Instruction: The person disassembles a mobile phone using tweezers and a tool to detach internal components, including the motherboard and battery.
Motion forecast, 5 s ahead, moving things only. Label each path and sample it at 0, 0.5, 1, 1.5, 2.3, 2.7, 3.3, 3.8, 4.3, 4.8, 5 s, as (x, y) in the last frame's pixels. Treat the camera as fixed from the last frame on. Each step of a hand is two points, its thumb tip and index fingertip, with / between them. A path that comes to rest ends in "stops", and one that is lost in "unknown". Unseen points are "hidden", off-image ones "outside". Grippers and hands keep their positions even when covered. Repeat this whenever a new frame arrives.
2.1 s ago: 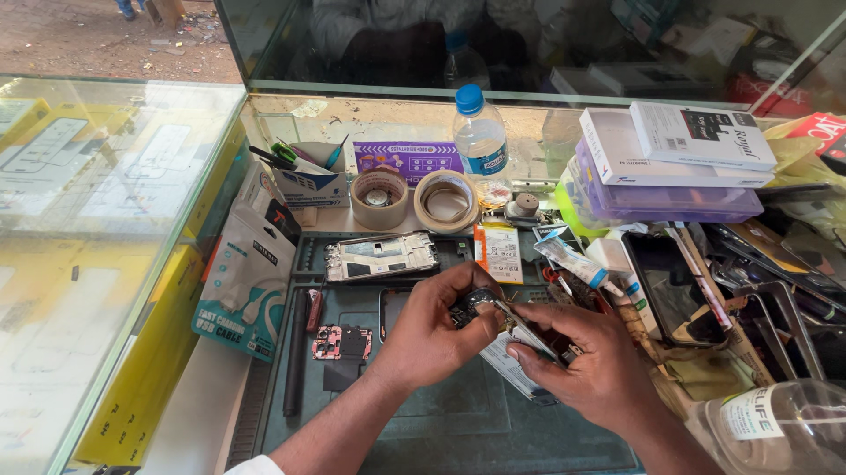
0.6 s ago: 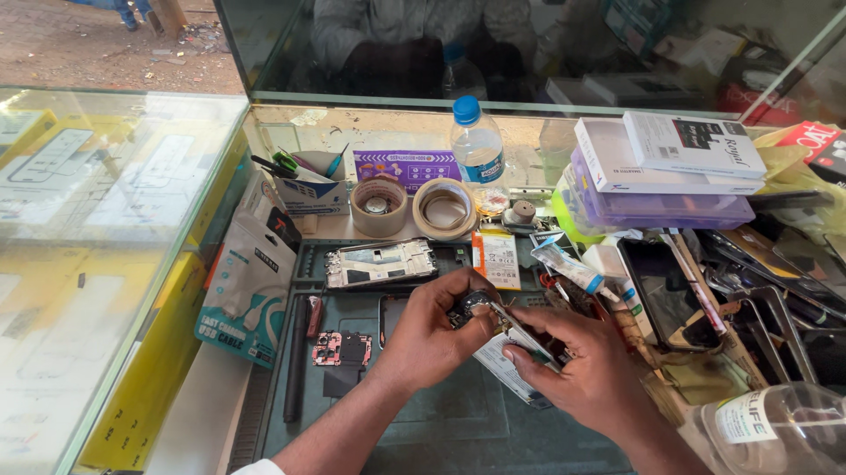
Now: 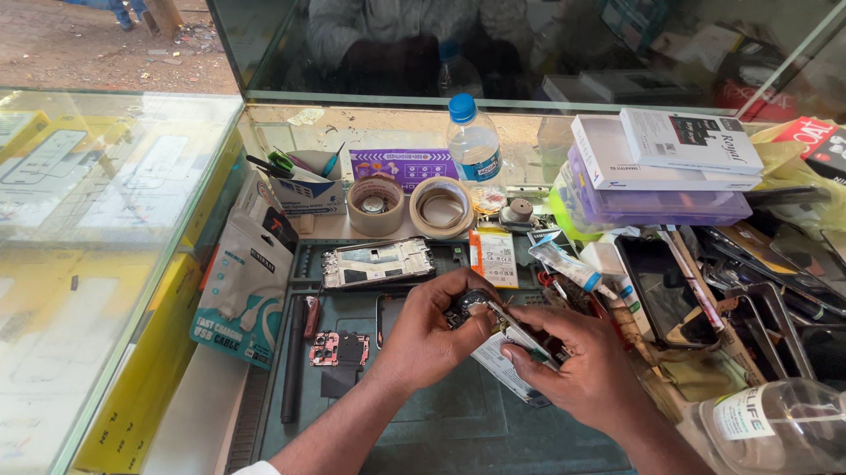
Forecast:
opened Vivo phone with exposed motherboard and battery: (508, 344) (507, 345) (508, 346) (507, 345) (503, 349) (502, 348) (502, 350) (502, 348) (504, 350) (486, 381) (479, 382)
left hand: (488, 314)/(494, 310) (489, 317)/(492, 309) (488, 312)/(494, 305) (488, 315)/(493, 308) (489, 306)/(493, 293) (488, 305)/(494, 292) (487, 311)/(496, 298) (484, 310)/(493, 297) (494, 305)/(500, 296) (482, 326)/(489, 327) (480, 325)/(484, 320)
right hand: (506, 356)/(507, 314) (506, 356)/(507, 312) (506, 354)/(508, 313) (506, 354)/(506, 314) (509, 347)/(508, 306) (505, 349)/(502, 308) (505, 351)/(507, 309) (502, 351)/(500, 307) (508, 348)/(505, 306) (553, 305)/(542, 292) (553, 327)/(554, 320)

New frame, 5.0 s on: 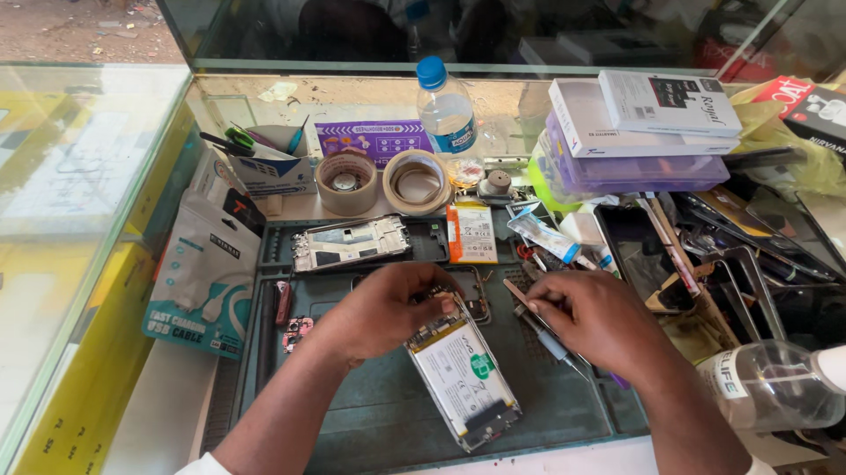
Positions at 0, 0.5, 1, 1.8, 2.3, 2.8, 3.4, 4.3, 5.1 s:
opened Vivo phone with exposed motherboard and battery: (457, 367) (422, 371) (436, 417) (451, 417) (446, 380) stops
perforated metal tweezers: (534, 311) (541, 284) (553, 299) (590, 337) (555, 368) (549, 374) (550, 379) (548, 370) (547, 369)
left hand: (456, 309)/(462, 303) (445, 316)/(453, 287) (505, 389)/(480, 348) outside/(486, 364) (447, 423)/(492, 353) (452, 418)/(485, 359) stops
right hand: (532, 307)/(534, 299) (542, 311)/(525, 259) (572, 292)/(560, 277) (556, 374)/(552, 370) (524, 394)/(520, 389) (516, 402)/(515, 396) (515, 408)/(515, 400) (511, 402)/(513, 398) (513, 401)/(514, 396)

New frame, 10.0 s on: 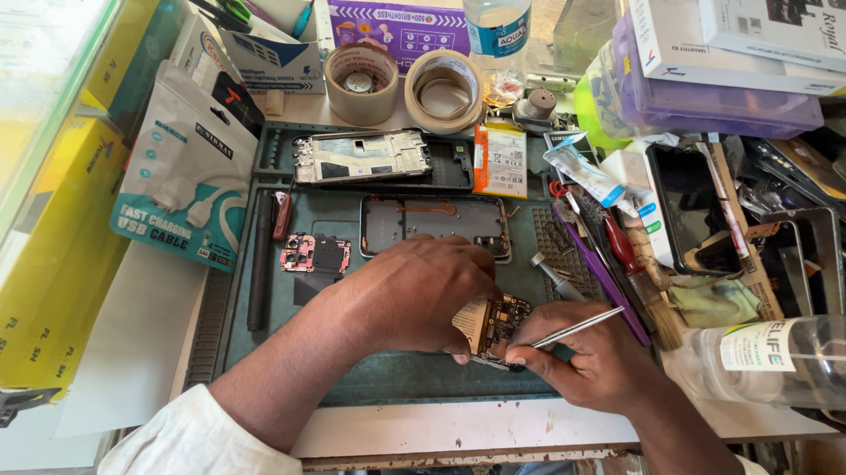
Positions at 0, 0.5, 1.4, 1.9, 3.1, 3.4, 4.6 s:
opened Vivo phone with exposed motherboard and battery: (455, 325) (453, 323) (454, 323) (457, 324) (457, 323) (457, 326) (441, 347)
perforated metal tweezers: (564, 334) (555, 350) (563, 335) (569, 333) (544, 323) (524, 340) (575, 259)
left hand: (457, 366)/(497, 310) (453, 364)/(496, 308) (454, 367)/(489, 313) (478, 372)/(488, 309) (464, 329)/(489, 297) (465, 328)/(478, 298) (474, 367)/(482, 305)
right hand: (514, 356)/(519, 353) (507, 368)/(512, 352) (514, 357)/(521, 351) (516, 356)/(524, 355) (539, 319)/(522, 311) (531, 341)/(500, 315) (576, 275)/(581, 244)

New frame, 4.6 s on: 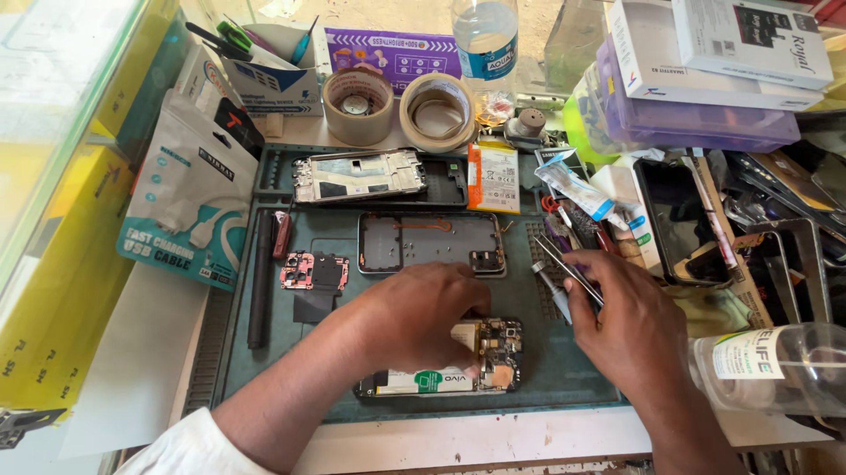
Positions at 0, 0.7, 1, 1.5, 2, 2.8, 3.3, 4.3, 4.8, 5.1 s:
opened Vivo phone with exposed motherboard and battery: (440, 359) (518, 289) (531, 286) (530, 287) (531, 290) (528, 291) (526, 293) (522, 291) (542, 301) (558, 308)
perforated metal tweezers: (568, 270) hidden hidden hidden hidden hidden hidden hidden hidden (573, 236)
left hand: (472, 377)/(479, 317) (526, 273)/(530, 232) (522, 271)/(527, 257) (521, 271)/(521, 268) (523, 279)/(517, 276) (539, 294)/(536, 265) (538, 291)/(533, 267) (536, 285)/(539, 248) (543, 302)/(546, 259) (556, 318)/(560, 270)
right hand: (570, 286)/(574, 256) (531, 328)/(531, 290) (538, 314)/(541, 272) (535, 318)/(542, 277) (536, 319)/(541, 284) (534, 321)/(537, 286) (534, 325)/(535, 290) (536, 323)/(536, 289) (559, 304)/(555, 276) (576, 301)/(567, 273)

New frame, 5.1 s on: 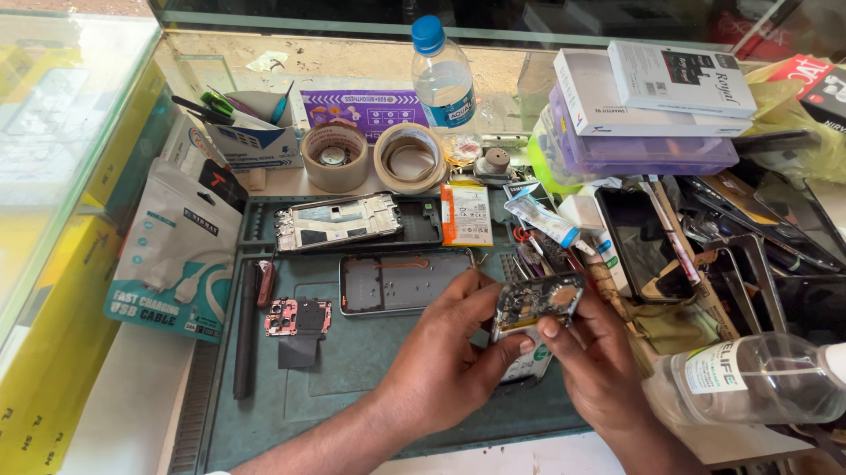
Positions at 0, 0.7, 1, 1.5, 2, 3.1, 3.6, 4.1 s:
opened Vivo phone with exposed motherboard and battery: (530, 331) (533, 336) (526, 334) (522, 342) (531, 355) (513, 354) (516, 355) (509, 363)
left hand: (525, 342)/(525, 296) (529, 347)/(527, 306) (525, 341)/(524, 299) (508, 308)/(491, 323) (523, 328)/(506, 330) (508, 321)/(498, 315) (513, 330)/(495, 327) (502, 330)/(494, 320)
right hand: (547, 323)/(538, 297) (548, 324)/(541, 303) (543, 323)/(533, 299) (537, 329)/(528, 307) (583, 318)/(569, 294) (545, 330)/(537, 299) (548, 329)/(544, 294) (553, 321)/(536, 308)

